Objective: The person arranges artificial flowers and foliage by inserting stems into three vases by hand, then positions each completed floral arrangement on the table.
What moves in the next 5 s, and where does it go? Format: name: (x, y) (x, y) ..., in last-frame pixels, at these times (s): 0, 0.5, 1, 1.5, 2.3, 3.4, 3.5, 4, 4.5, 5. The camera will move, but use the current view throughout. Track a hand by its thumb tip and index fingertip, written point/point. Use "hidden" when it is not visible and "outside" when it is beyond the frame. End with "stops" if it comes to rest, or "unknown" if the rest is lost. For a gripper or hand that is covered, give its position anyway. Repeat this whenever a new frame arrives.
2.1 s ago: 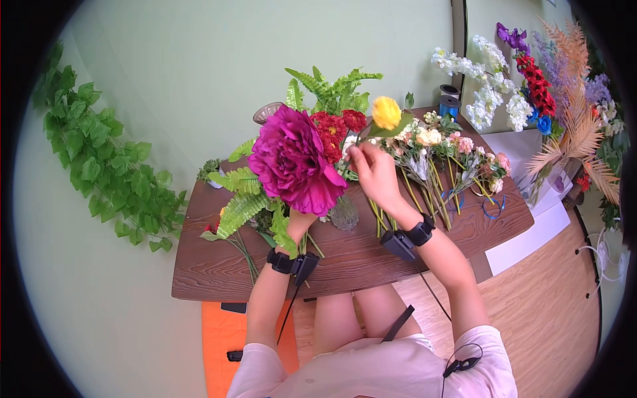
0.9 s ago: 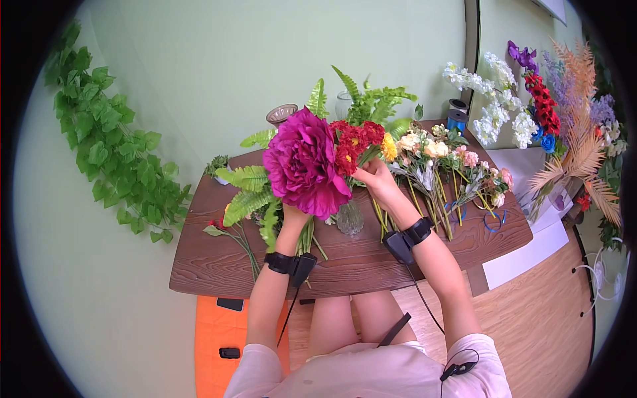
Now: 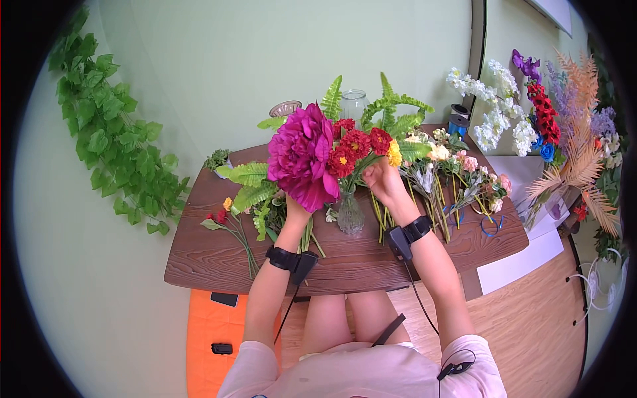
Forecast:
golden yellow flower stem: (228, 204) (228, 204) (228, 204) (228, 204) (228, 204) (228, 204) (227, 204) (169, 137) (433, 173) (519, 177)
green fern sprig: (394, 115) (406, 138) (390, 119) (399, 127) (393, 116) (374, 104) stops
left hand: (320, 182)/(315, 165) (310, 181)/(308, 169) (312, 180)/(306, 167) (319, 181)/(317, 171) (315, 183)/(309, 167) (246, 241)/(239, 244) (244, 240)/(238, 243) (220, 218)/(219, 217) (338, 256)/(336, 250) (340, 203)/(336, 207)
right hand: (376, 153)/(369, 151) (379, 164)/(380, 162) (380, 155)/(378, 146) (388, 145)/(378, 142) (392, 147)/(382, 141) (353, 229)/(347, 229) (354, 231)/(348, 231) (342, 241)/(333, 242) (363, 241)/(353, 218) (437, 182)/(425, 170)

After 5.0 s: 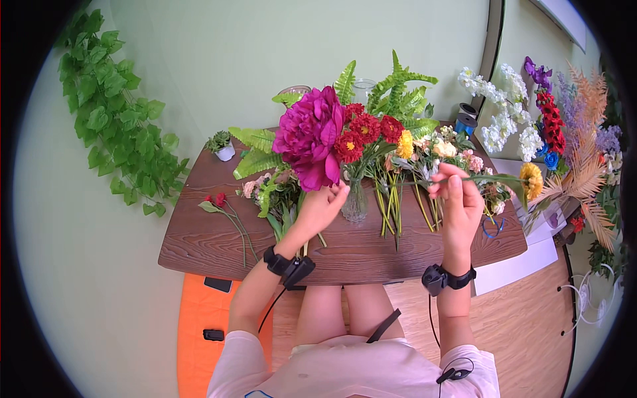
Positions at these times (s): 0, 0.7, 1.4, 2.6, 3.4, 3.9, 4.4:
golden yellow flower stem: (530, 181) (497, 140) (423, 136) (378, 154) (369, 142) (372, 147) (372, 147)
large magenta peony: (310, 137) (310, 137) (312, 140) (310, 142) (311, 160) stops
left hand: (347, 192)/(342, 195) (352, 171)/(345, 172) (350, 174)/(343, 167) (347, 176)/(344, 167) (327, 170)/(328, 148) (320, 162)/(321, 141) unknown
right hand: (452, 177)/(439, 165) (410, 150)/(398, 149) (366, 158)/(364, 159) (354, 168)/(371, 151) (359, 152)/(364, 118) (357, 146)/(367, 110) (349, 156)/(354, 109)

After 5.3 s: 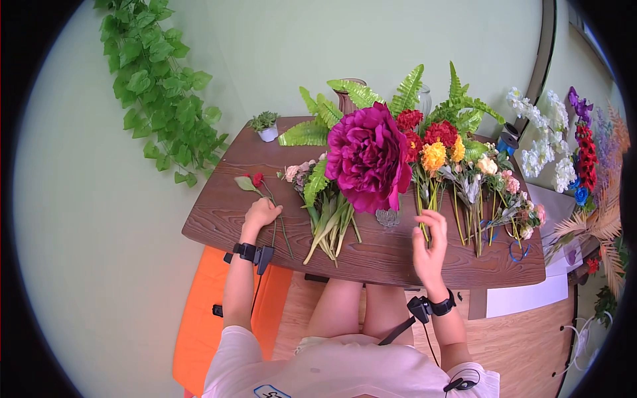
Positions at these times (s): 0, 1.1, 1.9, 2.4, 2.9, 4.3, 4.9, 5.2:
dark red flower stem: (257, 180) (232, 102) (515, 213) (563, 201) (545, 169) (469, 151) (465, 148) (462, 147)
left hand: (281, 207)/(272, 209) (258, 179)/(263, 181) (415, 249)/(413, 241) (398, 180)/(382, 172) (394, 179)/(377, 164) (400, 178)/(388, 159) (387, 180)/(377, 158) (375, 173)/(372, 153)
right hand: (418, 230)/(419, 220) (393, 244)/(390, 239) (457, 240)/(451, 235) (515, 191)/(510, 184) (486, 168)/(484, 162) (421, 167)/(419, 170) (415, 169)/(418, 164) (410, 169)/(420, 153)

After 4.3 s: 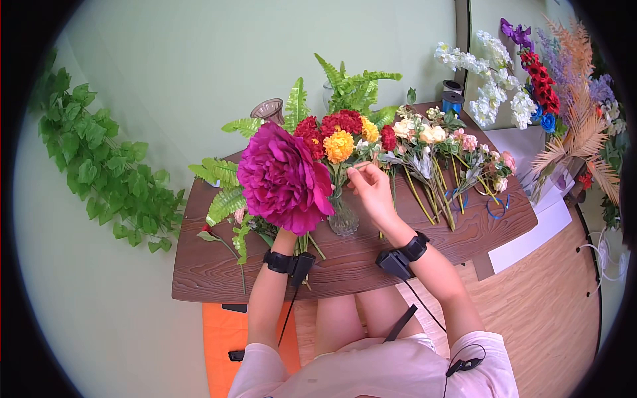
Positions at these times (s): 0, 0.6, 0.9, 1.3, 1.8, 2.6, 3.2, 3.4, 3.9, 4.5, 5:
dark red flower stem: (388, 137) (378, 138) (376, 138) (376, 141) (374, 147) stops
red flower stem with broad leaf: (206, 228) (206, 228) (206, 228) (206, 228) (206, 228) (206, 228) (206, 228) (206, 228) (206, 228) (207, 229) (178, 182)
large magenta peony: (284, 178) (287, 178) (289, 176) (286, 175) (285, 172) (248, 197) (266, 180) (272, 177) (277, 171) stops
left hand: (330, 190)/(317, 172) (325, 192)/(309, 173) (313, 189)/(304, 170) (302, 190)/(298, 172) (306, 187)/(305, 175) (268, 251)/(277, 258) (242, 182)/(252, 189) (242, 179)/(257, 187) (231, 190)/(246, 190) (237, 256)/(230, 261) (214, 244)/(213, 245)
right hand: (349, 170)/(350, 173) (342, 175)/(344, 168) (338, 177)/(344, 155) (336, 178)/(329, 169) (334, 181)/(334, 175) (253, 153)/(277, 139) (274, 141)/(297, 152) (285, 132)/(308, 148) (320, 116)/(322, 148) (376, 202)/(368, 197) (347, 241)/(341, 249)

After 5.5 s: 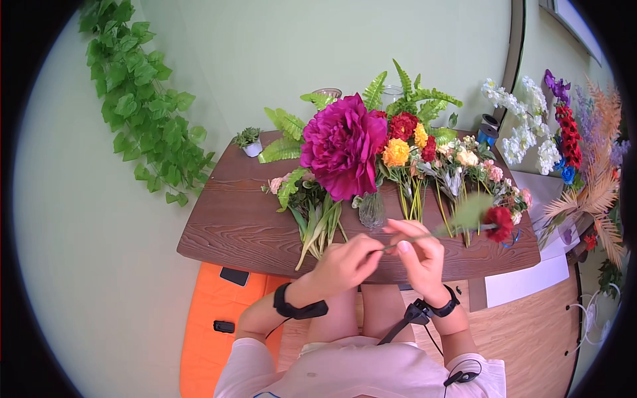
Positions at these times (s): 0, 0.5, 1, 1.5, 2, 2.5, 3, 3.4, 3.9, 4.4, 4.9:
red flower stem with broad leaf: (497, 223) (531, 214) (531, 207) (513, 199) (505, 218) (495, 235) (476, 185) (431, 183) (392, 159) (386, 196) (385, 165)
large magenta peony: (342, 146) (342, 146) (342, 146) (344, 146) (346, 146) (345, 145) (346, 144) (343, 145) (338, 146) (333, 145) (329, 148)
left hand: (375, 252)/(375, 245) (398, 220)/(397, 214) (369, 187)/(361, 172) (374, 180)/(362, 156) (376, 182)/(361, 145) (375, 179)/(363, 148) (371, 173)/(363, 167) (365, 174)/(363, 161) (369, 183)/(366, 157) (364, 184)/(360, 167) (360, 177)/(361, 175)
right hand: (400, 240)/(391, 223) (454, 206)/(448, 202) (468, 178)/(460, 173) (440, 167)/(435, 163) (432, 175)/(430, 168) (426, 184)/(425, 178) (408, 168)/(405, 167) (398, 172)/(396, 167) (392, 181)/(388, 170) (377, 185)/(379, 178) (378, 182)/(383, 183)

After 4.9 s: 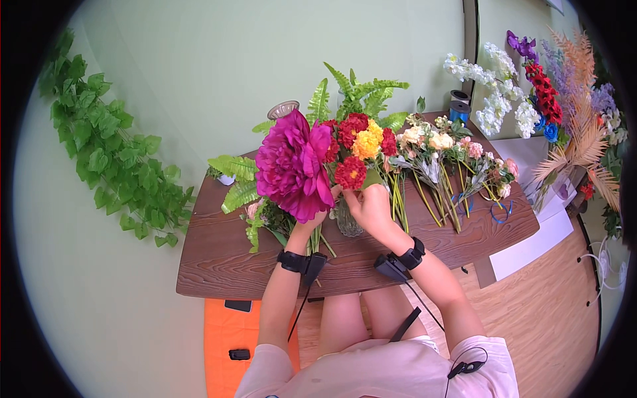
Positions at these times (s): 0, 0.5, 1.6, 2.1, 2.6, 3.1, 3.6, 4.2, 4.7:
ribbed clear glass vase: (347, 221) (347, 221) (347, 221) (347, 221) (347, 221) (347, 221) (347, 227) (339, 216) (246, 165)
golden yellow flower stem: (365, 144) (365, 144) (365, 144) (365, 144) (365, 144) (365, 144) (365, 144) (374, 134) (265, 66)
dark red flower stem: (388, 142) (388, 142) (388, 142) (388, 142) (388, 142) (388, 142) (388, 142) (393, 144) (279, 78)
red flower stem with broad leaf: (350, 173) (346, 176) hidden hidden (347, 179) (347, 179) (347, 179) (315, 172) (210, 94)
large magenta peony: (294, 165) (300, 165) (292, 169) (304, 170) (306, 166) (302, 166) (302, 166) (299, 141) (220, 75)
green fern sprig: (362, 97) (362, 97) (362, 97) (362, 97) (362, 97) (362, 97) (362, 97) (369, 90) (266, 45)
left hand: (332, 187)/(333, 184) (329, 191)/(324, 175) (222, 186)/(248, 172) (272, 183)/(273, 178) (262, 178)/(277, 169) (301, 206)/(302, 191) (349, 206)/(337, 198) (293, 228)/(293, 221) (249, 268)/(246, 263)
right hand: (346, 192)/(352, 192) (344, 193)/(353, 194) (302, 157)/(331, 131) (330, 130)/(340, 149) (373, 128)/(351, 143) (371, 190)/(370, 176) (342, 211)/(347, 202) (338, 198)/(346, 191) (244, 140)/(259, 140)

